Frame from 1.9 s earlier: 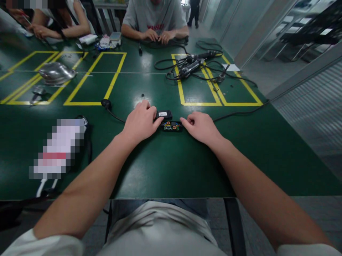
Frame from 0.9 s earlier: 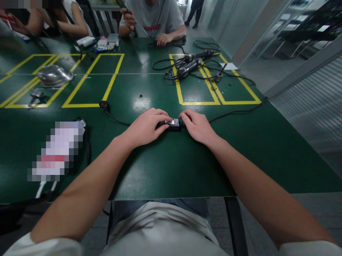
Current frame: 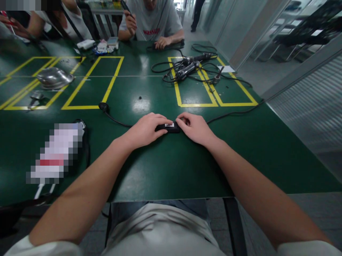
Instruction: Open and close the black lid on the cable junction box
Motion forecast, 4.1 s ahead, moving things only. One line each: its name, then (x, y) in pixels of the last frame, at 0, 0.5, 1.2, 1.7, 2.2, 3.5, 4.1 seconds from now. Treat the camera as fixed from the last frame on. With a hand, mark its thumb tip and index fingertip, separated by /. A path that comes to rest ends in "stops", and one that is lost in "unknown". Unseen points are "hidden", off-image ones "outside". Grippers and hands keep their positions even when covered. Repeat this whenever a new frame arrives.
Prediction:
black lid with white label: (169, 126) (160, 115) (158, 115) (158, 115) (169, 124) (157, 111) (154, 113)
left hand: (166, 130)/(174, 125) (156, 120)/(159, 107) (159, 119)/(152, 129) (156, 120)/(158, 112) (164, 130)/(172, 116) (152, 116)/(155, 110) (151, 120)/(144, 128)
right hand: (175, 121)/(175, 124) (179, 117)/(185, 127) (178, 118)/(187, 129) (178, 118)/(184, 126) (181, 113)/(180, 119) (179, 118)/(185, 127) (177, 119)/(187, 128)

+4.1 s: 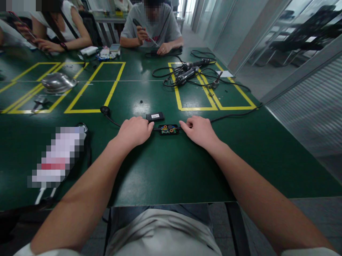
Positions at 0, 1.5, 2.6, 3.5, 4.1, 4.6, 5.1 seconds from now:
black lid with white label: (155, 117) (155, 117) (155, 117) (155, 117) (155, 117) (155, 117) (168, 118)
left hand: (152, 123)/(145, 131) (150, 117)/(147, 126) (150, 121)/(146, 130) (151, 121)/(147, 131) (152, 122)/(148, 131) (154, 122)/(151, 116) (164, 123)/(167, 113)
right hand: (177, 123)/(187, 132) (182, 117)/(191, 127) (179, 119)/(190, 128) (177, 120)/(188, 129) (177, 122)/(188, 130) (177, 123)/(187, 130) (182, 120)/(184, 128)

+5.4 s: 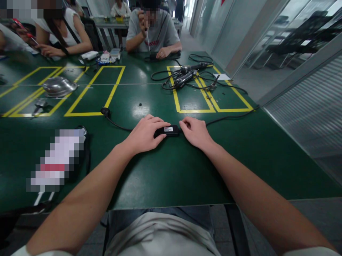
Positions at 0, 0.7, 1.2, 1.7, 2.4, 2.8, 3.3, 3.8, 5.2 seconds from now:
black lid with white label: (168, 129) (167, 129) (168, 129) (156, 117) (158, 116) (158, 116) (158, 116) (157, 118) (168, 129)
left hand: (165, 135)/(170, 126) (163, 134)/(168, 126) (163, 135)/(169, 127) (152, 123)/(156, 114) (155, 124)/(148, 133) (156, 123)/(149, 133) (156, 124)/(150, 133) (151, 123)/(157, 116) (167, 133)/(173, 127)
right hand: (179, 122)/(181, 129) (168, 135)/(170, 128) (169, 135)/(170, 127) (180, 122)/(179, 126) (177, 125)/(186, 132) (178, 122)/(186, 131) (177, 124)/(186, 132) (178, 125)/(184, 131) (181, 124)/(181, 130)

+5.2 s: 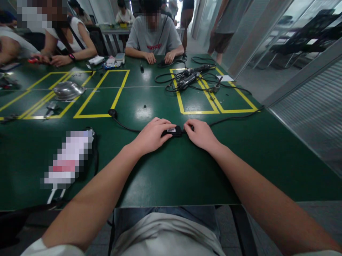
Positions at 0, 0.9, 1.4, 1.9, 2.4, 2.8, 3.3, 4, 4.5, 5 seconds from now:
black lid with white label: (172, 130) (158, 121) (157, 121) (157, 121) (157, 121) (157, 121) (171, 130) (171, 130) (165, 122) (161, 121)
left hand: (170, 134)/(176, 128) (157, 125)/(159, 119) (158, 125)/(154, 133) (160, 123)/(154, 131) (162, 124)/(154, 133) (159, 125)/(158, 119) (171, 135)/(174, 127) (171, 137)/(175, 127) (164, 126)/(165, 119) (158, 119)/(152, 129)

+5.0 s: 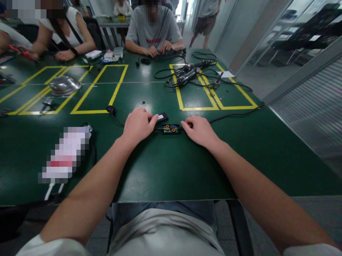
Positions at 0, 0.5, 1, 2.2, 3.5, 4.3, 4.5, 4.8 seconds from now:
black lid with white label: (160, 117) (160, 117) (160, 117) (160, 117) (173, 127) stops
left hand: (157, 116)/(151, 125) (158, 119)/(150, 130) (158, 121)/(154, 121) (161, 120)/(151, 128) (172, 130)/(178, 125) (168, 133)/(174, 127) (169, 132)/(174, 124) (169, 132)/(173, 122)
right hand: (180, 123)/(185, 130) (179, 124)/(186, 130) (178, 124)/(185, 131) (179, 125)/(181, 130) (185, 121)/(178, 120) (180, 121)/(177, 126) (172, 130)/(173, 127) (171, 132)/(173, 125)

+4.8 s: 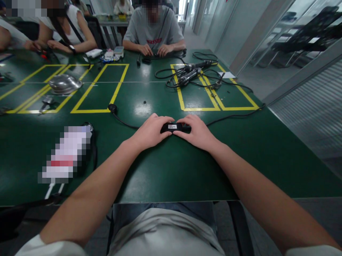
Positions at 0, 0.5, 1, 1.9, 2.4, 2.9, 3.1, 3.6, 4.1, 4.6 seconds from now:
black lid with white label: (173, 127) (172, 127) (173, 127) (162, 118) (162, 118) (162, 118) (162, 117) (172, 127) (173, 122) (160, 117)
left hand: (170, 133)/(174, 122) (169, 132)/(173, 124) (169, 132)/(174, 124) (157, 122)/(150, 130) (159, 118)/(151, 126) (159, 120)/(155, 113) (160, 121)/(162, 115) (169, 131)/(176, 125) (168, 127)/(173, 120) (157, 115)/(156, 120)
right hand: (173, 132)/(174, 125) (172, 132)/(174, 126) (172, 132)/(174, 126) (180, 124)/(186, 132) (181, 122)/(188, 130) (179, 124)/(186, 131) (179, 124)/(184, 130) (186, 121)/(180, 123) (185, 121)/(180, 125) (182, 121)/(189, 130)

